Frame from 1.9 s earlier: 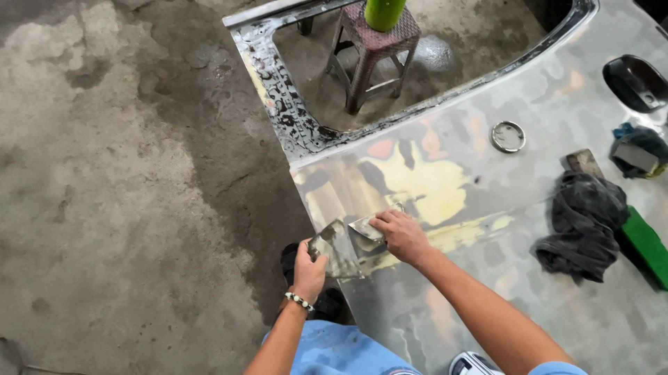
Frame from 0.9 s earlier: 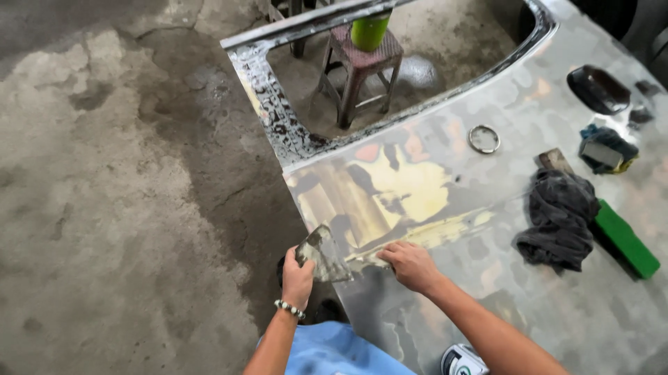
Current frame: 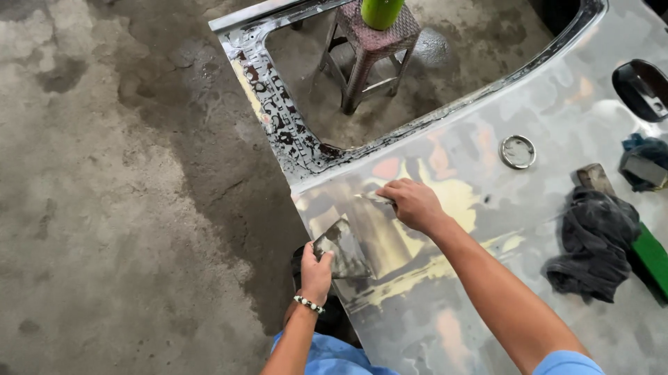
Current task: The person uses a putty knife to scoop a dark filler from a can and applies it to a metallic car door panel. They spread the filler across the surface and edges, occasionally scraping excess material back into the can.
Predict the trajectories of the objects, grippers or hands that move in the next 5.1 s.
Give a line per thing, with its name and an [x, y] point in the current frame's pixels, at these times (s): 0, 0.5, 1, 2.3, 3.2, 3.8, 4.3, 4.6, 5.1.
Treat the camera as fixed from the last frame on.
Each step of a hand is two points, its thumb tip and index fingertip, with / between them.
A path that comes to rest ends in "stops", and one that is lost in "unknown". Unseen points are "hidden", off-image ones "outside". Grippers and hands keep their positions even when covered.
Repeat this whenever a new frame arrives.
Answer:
wide metal putty scraper: [342, 251] [345, 237] [344, 240] [345, 271] [336, 274] [333, 260] stops
wide metal putty scraper: [378, 198] [365, 184] [366, 184] [410, 268] [357, 206] [342, 182] stops
left hand: [331, 252]/[327, 245] [334, 238]/[331, 230] [333, 240]/[329, 232] [334, 271]/[331, 265] [326, 273]/[323, 268] [321, 260]/[318, 255] stops
right hand: [392, 199]/[379, 193] [381, 184]/[367, 179] [381, 186]/[367, 180] [427, 274]/[411, 263] [372, 207]/[360, 203] [356, 182]/[342, 180] stops

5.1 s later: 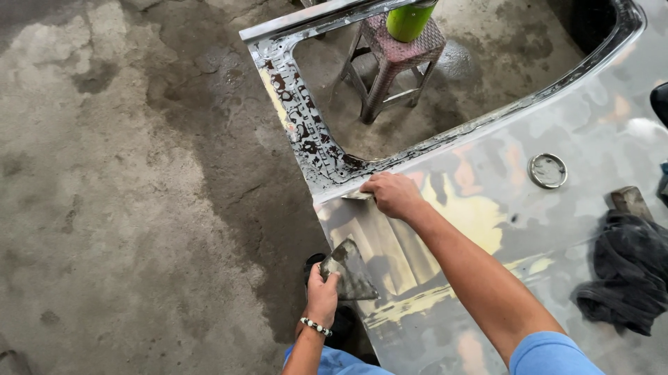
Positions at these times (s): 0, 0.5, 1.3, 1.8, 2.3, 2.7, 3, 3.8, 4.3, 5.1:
wide metal putty scraper: [350, 272] [350, 273] [351, 276] [351, 284] [343, 294] [334, 292] [330, 281] [325, 277] [329, 287] [325, 302]
wide metal putty scraper: [359, 194] [358, 195] [379, 234] [398, 274] [404, 307] [361, 234] [343, 209] [345, 217] [361, 253] [389, 330]
left hand: [337, 271]/[335, 266] [337, 272]/[336, 267] [340, 277]/[338, 271] [339, 285]/[337, 277] [332, 297]/[331, 290] [321, 294]/[320, 288] [317, 283]/[316, 278] [313, 280]/[311, 272] [319, 290]/[317, 281] [311, 306]/[309, 293]
right hand: [379, 193]/[364, 191] [378, 195]/[362, 193] [397, 238]/[381, 231] [415, 278]/[399, 271] [430, 310]/[416, 307] [376, 240]/[361, 236] [358, 211]/[345, 207] [360, 218]/[349, 216] [376, 255]/[365, 250] [407, 334]/[394, 329]

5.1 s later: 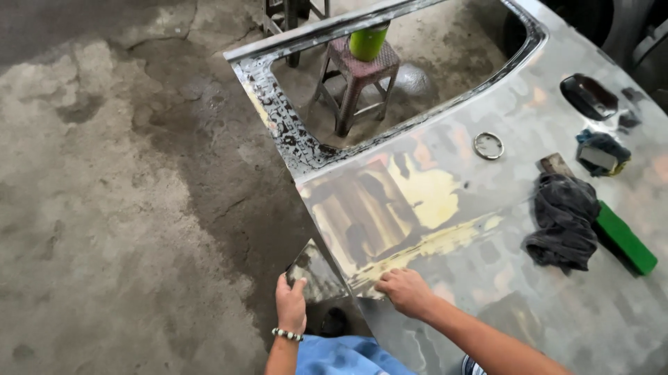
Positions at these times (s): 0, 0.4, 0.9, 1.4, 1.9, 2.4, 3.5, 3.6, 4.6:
wide metal putty scraper: [315, 274] [306, 278] [312, 265] [306, 272] [293, 254] [292, 258] [302, 290] [301, 291] [318, 280]
wide metal putty scraper: [374, 292] [371, 251] [363, 239] [314, 211] [297, 191] [304, 203] [343, 285] [347, 291] [363, 292]
left hand: [303, 278]/[300, 268] [294, 282]/[291, 275] [300, 268]/[295, 256] [296, 276]/[293, 270] [282, 258]/[280, 253] [281, 261]/[278, 255] [291, 293]/[287, 286] [290, 295]/[286, 288] [306, 283]/[298, 276]
right hand: [390, 292]/[378, 290] [378, 257]/[373, 253] [370, 238]/[364, 231] [329, 215]/[316, 207] [311, 194]/[300, 187] [315, 208]/[303, 200] [359, 293]/[344, 279] [363, 300]/[348, 285] [365, 306]/[358, 293]

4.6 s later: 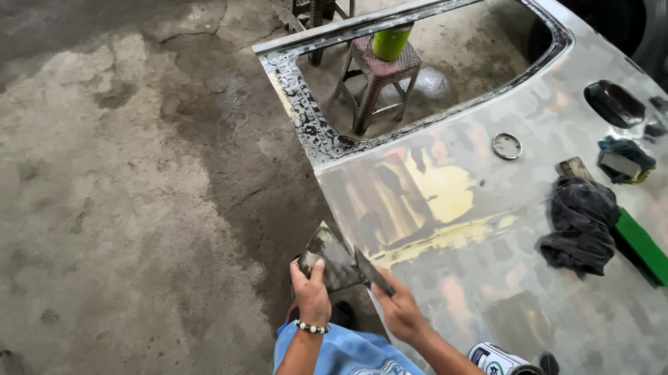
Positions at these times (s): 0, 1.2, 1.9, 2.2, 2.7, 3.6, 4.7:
wide metal putty scraper: [330, 259] [314, 235] [296, 236] [300, 230] [301, 229] [280, 213] [278, 199]
wide metal putty scraper: [373, 272] [379, 289] [359, 275] [360, 279] [350, 269] [327, 216] [296, 248]
left hand: [318, 261]/[311, 255] [304, 227]/[316, 230] [286, 227]/[290, 228] [290, 222]/[295, 222] [292, 219]/[298, 219] [270, 206]/[274, 205] [265, 194]/[269, 189]
right hand: [374, 285]/[368, 272] [385, 300]/[383, 296] [360, 280]/[361, 283] [363, 288]/[363, 287] [352, 280]/[353, 279] [326, 222]/[326, 227] [295, 257]/[301, 254]

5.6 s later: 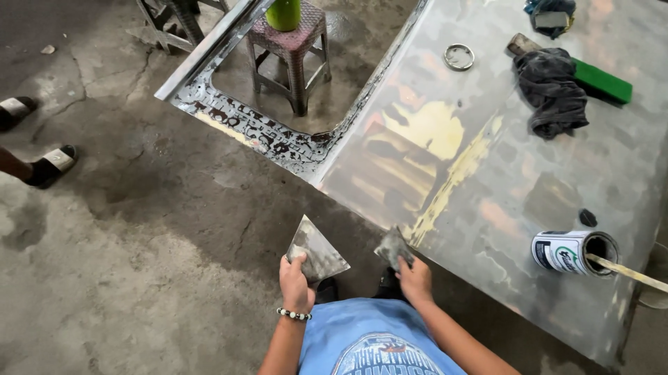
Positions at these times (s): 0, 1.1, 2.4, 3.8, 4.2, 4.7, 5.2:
wide metal putty scraper: [315, 252] [307, 238] [312, 226] [338, 196] [353, 214] [398, 238] [375, 271]
wide metal putty scraper: [394, 249] [360, 245] [337, 152] [420, 195] [428, 192] [455, 214] [430, 275]
left hand: [302, 254]/[301, 247] [295, 240]/[293, 236] [298, 230]/[298, 225] [325, 197]/[321, 189] [341, 214]/[339, 205] [388, 225]/[399, 220] [364, 267]/[382, 265]
right hand: [399, 257]/[400, 256] [367, 256]/[365, 260] [353, 147]/[339, 153] [429, 198]/[426, 187] [436, 183]/[434, 177] [472, 177]/[457, 187] [443, 249]/[433, 259]

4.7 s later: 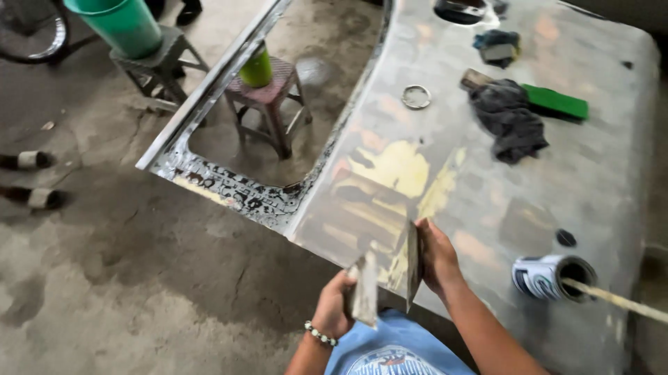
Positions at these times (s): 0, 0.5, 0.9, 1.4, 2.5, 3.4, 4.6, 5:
wide metal putty scraper: [362, 290] [342, 327] [357, 334] [425, 283] [510, 282] [492, 288] [517, 292] [514, 301]
wide metal putty scraper: [413, 262] [405, 323] [399, 310] [485, 302] [540, 325] [533, 310] hidden hidden
left hand: [351, 277]/[362, 271] [331, 323]/[349, 320] [340, 328]/[355, 321] [415, 290]/[407, 270] [508, 300]/[514, 299] [495, 303]/[496, 292] [516, 312]/[523, 300] [508, 318]/[514, 299]
right hand: [425, 224]/[413, 234] [416, 294]/[407, 305] [416, 300]/[412, 298] [499, 299]/[488, 288] [536, 334]/[540, 296] [547, 307]/[540, 304] [546, 332]/[554, 298] [556, 331]/[571, 297]

